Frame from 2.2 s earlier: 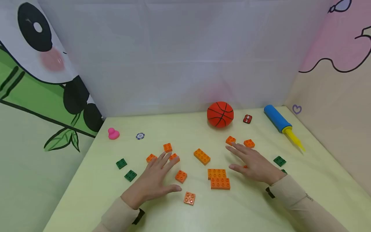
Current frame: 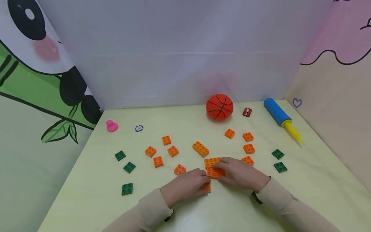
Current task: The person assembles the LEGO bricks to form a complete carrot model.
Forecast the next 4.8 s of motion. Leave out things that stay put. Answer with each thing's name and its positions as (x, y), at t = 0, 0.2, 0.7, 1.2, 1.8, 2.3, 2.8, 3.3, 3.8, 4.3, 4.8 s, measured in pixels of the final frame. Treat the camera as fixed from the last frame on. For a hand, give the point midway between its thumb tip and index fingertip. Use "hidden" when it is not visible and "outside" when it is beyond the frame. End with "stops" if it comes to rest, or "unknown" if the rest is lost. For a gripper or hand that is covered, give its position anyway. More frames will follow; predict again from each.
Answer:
long orange brick: (216, 173) (215, 173) (207, 181) (206, 184) (206, 183) (206, 184) (206, 183) (205, 179) stops
long yellow-orange brick: (213, 162) (213, 162) (213, 162) (213, 162) (213, 162) (211, 163) (211, 163) (217, 164) (216, 174) stops
left hand: (202, 189) (201, 187) (194, 182) (195, 185) (195, 185) (196, 184) (198, 182) (197, 178) stops
right hand: (210, 174) (210, 174) (202, 181) (203, 185) (202, 185) (203, 172) (204, 166) (207, 165) (204, 175) stops

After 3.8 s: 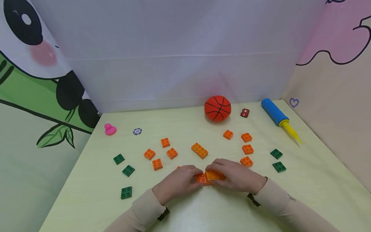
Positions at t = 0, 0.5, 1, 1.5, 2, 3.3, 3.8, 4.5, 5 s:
long yellow-orange brick: (199, 151) (199, 151) (199, 151) (199, 151) (201, 152) (196, 176) stops
left hand: (198, 180) (198, 180) (199, 180) (199, 180) (196, 154) (189, 176) (192, 178) stops
right hand: (204, 177) (204, 177) (203, 177) (204, 176) (207, 177) (206, 177) (205, 178) (212, 174) (238, 161)

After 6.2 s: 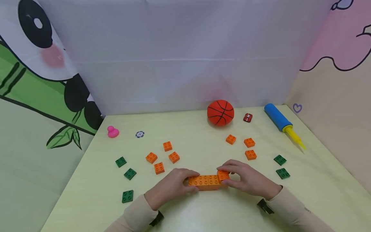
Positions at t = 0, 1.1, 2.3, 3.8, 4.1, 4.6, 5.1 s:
right hand: (213, 176) (214, 178) (214, 177) (223, 168) (238, 154) (241, 154) (238, 153)

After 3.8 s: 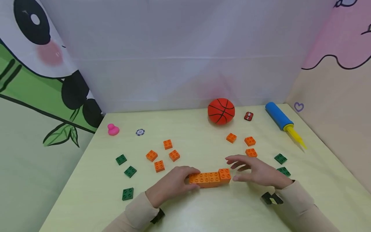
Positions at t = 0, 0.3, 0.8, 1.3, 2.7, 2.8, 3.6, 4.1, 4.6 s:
small square orange brick: (251, 153) (251, 153) (251, 154) (248, 153) (216, 174) (216, 174) (218, 172) stops
small square orange brick: hidden hidden hidden hidden hidden hidden (184, 175) (182, 175) (187, 167)
right hand: (223, 167) (239, 153) (241, 152) (238, 152) (206, 172) (206, 173) (209, 171) stops

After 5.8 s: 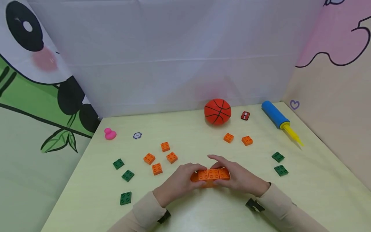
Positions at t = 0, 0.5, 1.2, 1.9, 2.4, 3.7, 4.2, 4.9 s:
small square orange brick: (157, 169) (157, 169) (157, 169) (180, 172) (194, 176) stops
left hand: (201, 176) (193, 176) (157, 169) (180, 171) (193, 175) (195, 175) stops
right hand: (204, 169) (205, 175) (205, 175) (205, 175) (206, 175) (206, 174) (209, 168) (236, 140)

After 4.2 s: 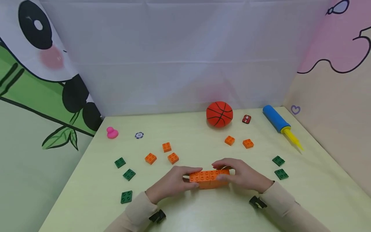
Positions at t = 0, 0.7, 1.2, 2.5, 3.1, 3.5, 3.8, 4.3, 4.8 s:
small square orange brick: (248, 144) (248, 144) (246, 149) (220, 172) stops
small square orange brick: (230, 140) (230, 140) (230, 140) (230, 140) (230, 140) (230, 140) (229, 139) (231, 144) (218, 155)
right hand: (209, 169) (236, 143) (235, 148) (210, 171) (212, 156) (219, 139) (221, 138) (221, 141) (208, 154)

